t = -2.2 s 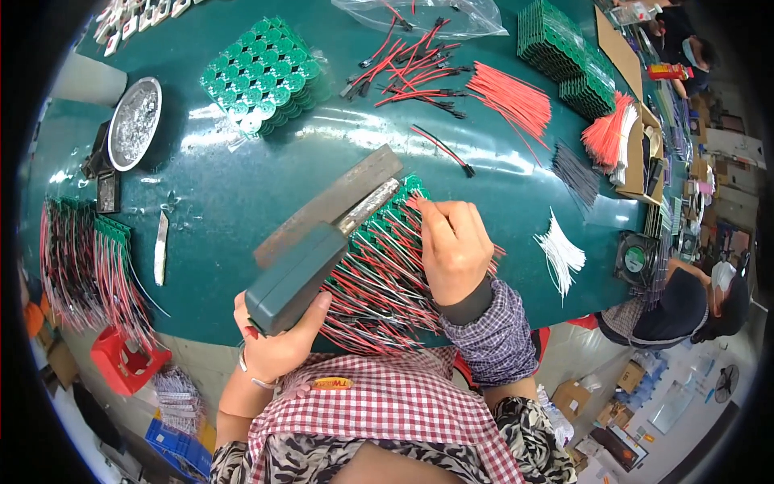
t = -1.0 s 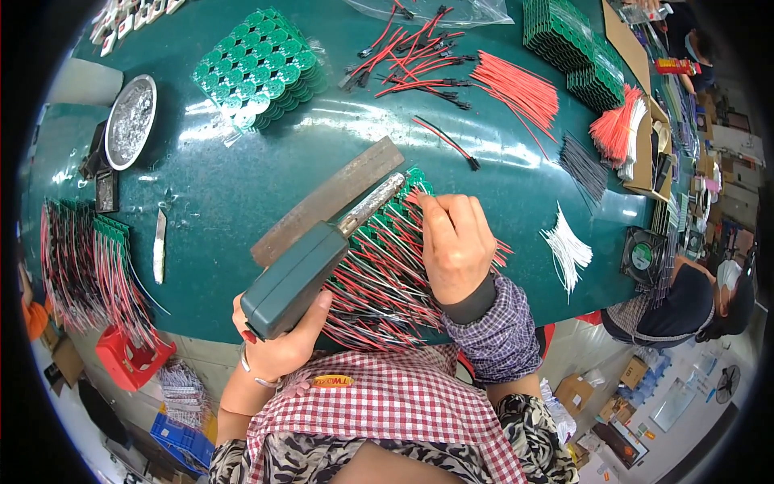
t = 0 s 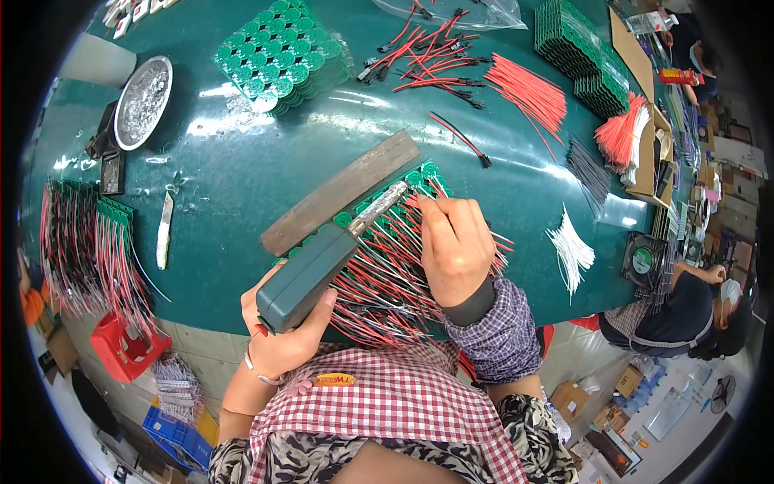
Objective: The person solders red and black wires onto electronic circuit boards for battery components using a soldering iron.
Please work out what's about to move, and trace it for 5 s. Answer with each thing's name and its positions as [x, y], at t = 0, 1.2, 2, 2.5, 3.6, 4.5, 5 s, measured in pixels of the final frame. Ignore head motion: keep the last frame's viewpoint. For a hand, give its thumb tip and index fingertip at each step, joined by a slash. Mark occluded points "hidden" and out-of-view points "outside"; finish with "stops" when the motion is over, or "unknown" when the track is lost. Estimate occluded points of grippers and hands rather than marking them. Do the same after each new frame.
green soldering iron gun: [325, 253] [333, 253] [168, 243] [300, 267] [307, 271] [305, 275] [314, 274]
small bunch of red wires: [415, 202] [415, 201] [417, 201] [409, 210] [401, 210] [391, 217] [392, 216]
left hand: [328, 296]/[320, 275] [332, 293]/[328, 276] [211, 279]/[175, 239] [316, 306]/[301, 287] [313, 307]/[304, 289] [311, 309]/[303, 295] [317, 307]/[311, 298]
right hand: [430, 213]/[426, 198] [427, 219]/[425, 196] [430, 217]/[429, 195] [423, 220]/[419, 206] [415, 220]/[411, 206] [405, 229]/[399, 216] [407, 226]/[400, 213]

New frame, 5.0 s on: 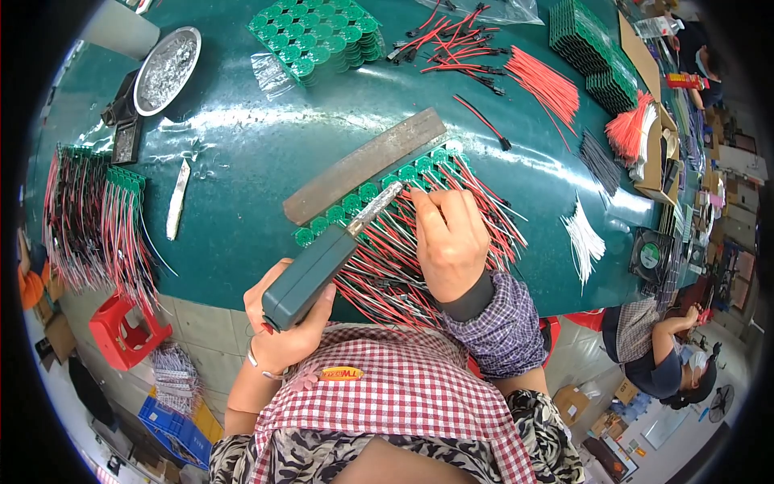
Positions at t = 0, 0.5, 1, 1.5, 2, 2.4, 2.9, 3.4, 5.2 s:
green soldering iron gun: [328, 252] [326, 251] [312, 256] [315, 260] [316, 261] [306, 262] [300, 264] [308, 267] [300, 277]
small bunch of red wires: [410, 196] [410, 194] [409, 200] [399, 200] [400, 199] [401, 198] [388, 202] [386, 201] [374, 207]
left hand: [328, 287]/[323, 276] [326, 287]/[322, 276] [321, 291]/[308, 272] [319, 297]/[311, 278] [317, 297]/[311, 285] [314, 299]/[301, 280] [309, 301]/[296, 283] [312, 302]/[304, 289] [307, 309]/[296, 294]
right hand: [424, 208]/[419, 192] [424, 207]/[421, 191] [426, 211]/[423, 195] [414, 222]/[408, 194] unknown

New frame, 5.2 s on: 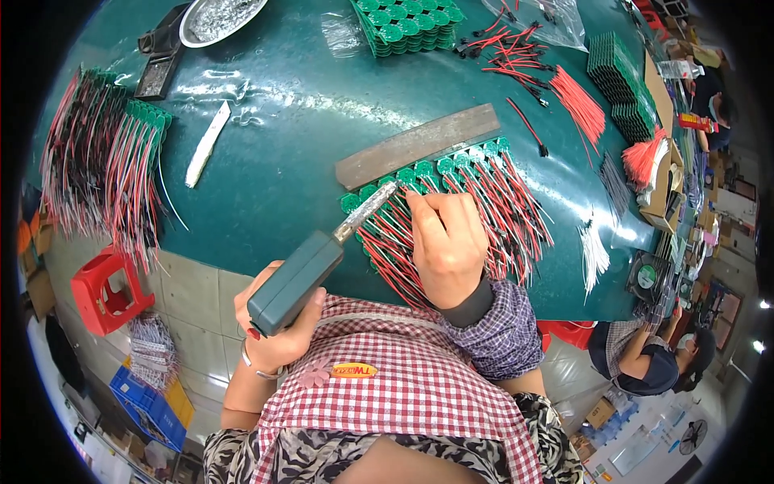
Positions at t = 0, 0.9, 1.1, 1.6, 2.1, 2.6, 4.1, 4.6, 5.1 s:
green soldering iron gun: [314, 258] [302, 258] [301, 259] [304, 262] [307, 265] [292, 267] [277, 275] [261, 254] [262, 264]
small bunch of red wires: [406, 194] [406, 194] [408, 194] [395, 200] [395, 201] [395, 200] [385, 205] hidden hidden
left hand: [317, 294]/[308, 277] [310, 296]/[297, 273] [310, 295]/[297, 273] [308, 298]/[298, 282] [309, 300]/[303, 287] [301, 303]/[290, 284] [295, 305]/[281, 285] [282, 291]/[261, 262] [282, 295]/[262, 270]
right hand: [420, 213]/[413, 194] [418, 211]/[413, 195] [421, 213]/[415, 194] [407, 218]/[400, 202] [407, 217]/[400, 201] [407, 216]/[400, 201] [398, 222]/[391, 208] [569, 129]/[573, 129] [574, 105]/[578, 107]

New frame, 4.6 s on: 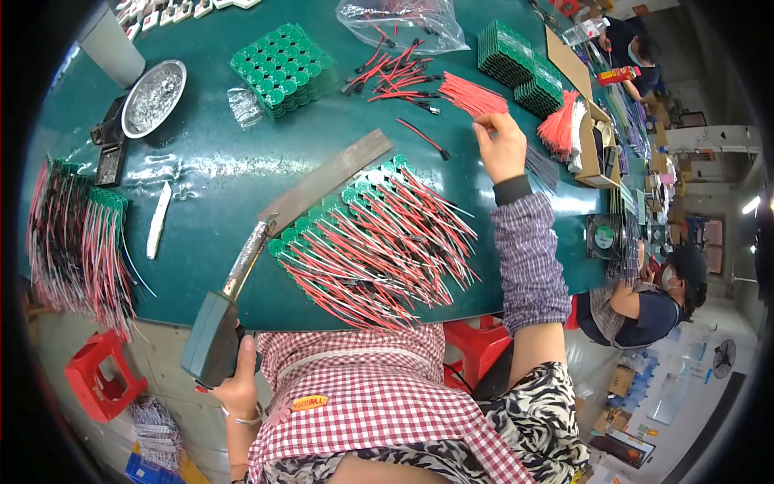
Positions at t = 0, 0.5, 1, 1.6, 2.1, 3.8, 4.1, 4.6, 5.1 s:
green soldering iron gun: [220, 312] [222, 320] [230, 329] [248, 333] [240, 342] [314, 233] [325, 231] [326, 236] [317, 234]
single red wire: hidden [472, 107] [295, 262] [298, 261] hidden hidden hidden hidden hidden
red and black connector wire: [424, 137] [424, 137] [424, 137] [424, 137] [424, 137] [401, 182] stops
left hand: [245, 342]/[222, 319] [245, 345]/[223, 325] [257, 355]/[238, 339] [267, 359]/[254, 350] [261, 362]/[247, 350] [324, 269]/[315, 251] [330, 266]/[322, 250] [331, 273]/[324, 260] [326, 270]/[314, 250]
right hand: [474, 127]/[478, 125] [471, 103]/[475, 103] [303, 262]/[298, 258] [301, 257]/[298, 256] unknown

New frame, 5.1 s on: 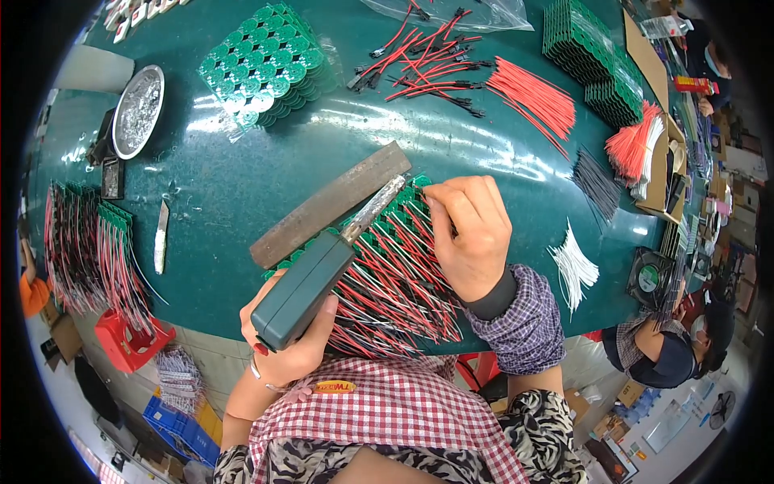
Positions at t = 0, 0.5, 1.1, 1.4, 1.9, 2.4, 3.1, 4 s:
green soldering iron gun: [323, 260] [330, 257] [320, 264] [310, 267] [295, 259] [292, 258] [297, 263] [322, 266]
red and black connector wire: [428, 204] [424, 200] [421, 201] [424, 199] [455, 207] [455, 207] hidden hidden
red and black connector wire: hidden hidden hidden hidden [453, 120] [448, 133] [453, 162] [416, 202]
left hand: [329, 300]/[318, 279] [331, 297]/[325, 281] [327, 305]/[318, 290] [321, 306]/[312, 287] [310, 298]/[296, 277] [312, 302]/[293, 276] [310, 302]/[295, 281] [323, 308]/[314, 290]
right hand: [435, 201]/[434, 190] [433, 196]/[429, 185] [430, 201]/[426, 186] [435, 198]/[431, 184] [485, 150]/[493, 140] [458, 137]/[454, 122] [452, 169]/[458, 164] [422, 210]/[412, 201]

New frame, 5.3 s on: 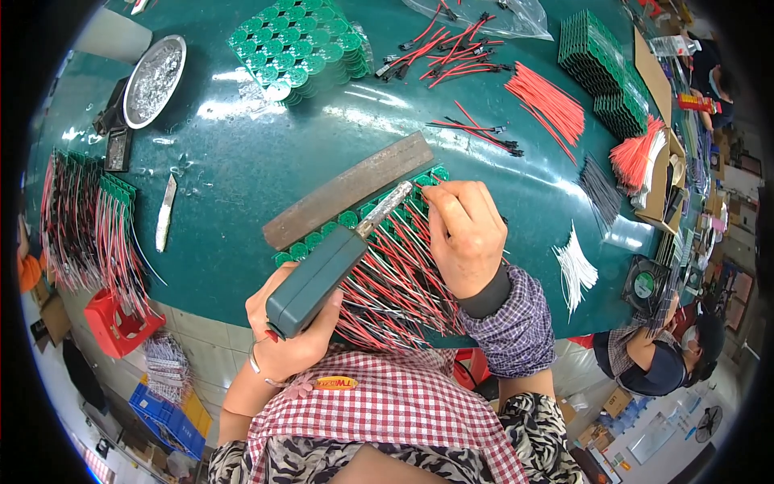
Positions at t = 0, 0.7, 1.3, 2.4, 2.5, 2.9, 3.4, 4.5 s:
green soldering iron gun: [336, 253] [323, 256] [306, 251] [325, 261] stops
red and black connector wire: [466, 127] [466, 127] [452, 122] [450, 198] stops
left hand: [334, 297]/[327, 281] [329, 297]/[318, 271] [317, 291]/[302, 270] [328, 300]/[319, 287] [329, 299]/[319, 289] [321, 303]/[312, 291] stops
right hand: [439, 202]/[431, 191] [441, 204]/[436, 192] [454, 125]/[456, 118] [422, 205]/[415, 196] unknown

